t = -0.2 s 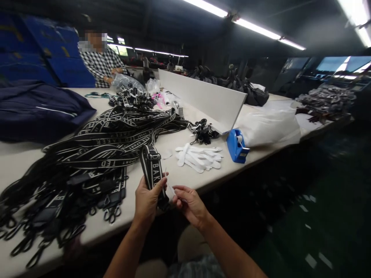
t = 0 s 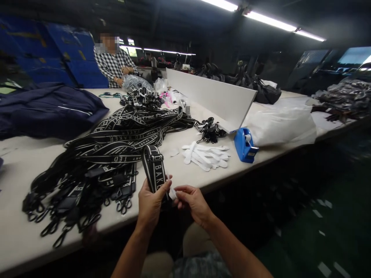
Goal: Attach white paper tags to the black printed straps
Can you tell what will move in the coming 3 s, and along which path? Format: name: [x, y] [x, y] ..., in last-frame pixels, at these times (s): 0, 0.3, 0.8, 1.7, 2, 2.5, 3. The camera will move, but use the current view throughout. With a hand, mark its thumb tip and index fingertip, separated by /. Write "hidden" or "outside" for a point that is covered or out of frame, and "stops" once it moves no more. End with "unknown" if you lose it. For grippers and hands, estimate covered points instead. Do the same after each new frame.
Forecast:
folded black printed strap: [156, 174] [153, 177] [148, 186] [149, 188] [130, 202] [105, 201] [105, 219]
white serrated paper tag: [172, 193] [171, 209] [165, 219] [167, 221] [136, 228] [139, 230] [148, 232]
left hand: [172, 180]/[165, 175] [168, 191]/[161, 189] [161, 204]/[156, 202] [161, 206]/[157, 203] [149, 200]/[145, 205] [135, 202]/[130, 202] [124, 229]/[131, 222]
right hand: [176, 192]/[174, 190] [166, 192]/[165, 189] [158, 200]/[156, 200] [160, 200]/[161, 203] [183, 177]/[182, 179] [161, 181]/[160, 184] [143, 238]/[150, 229]

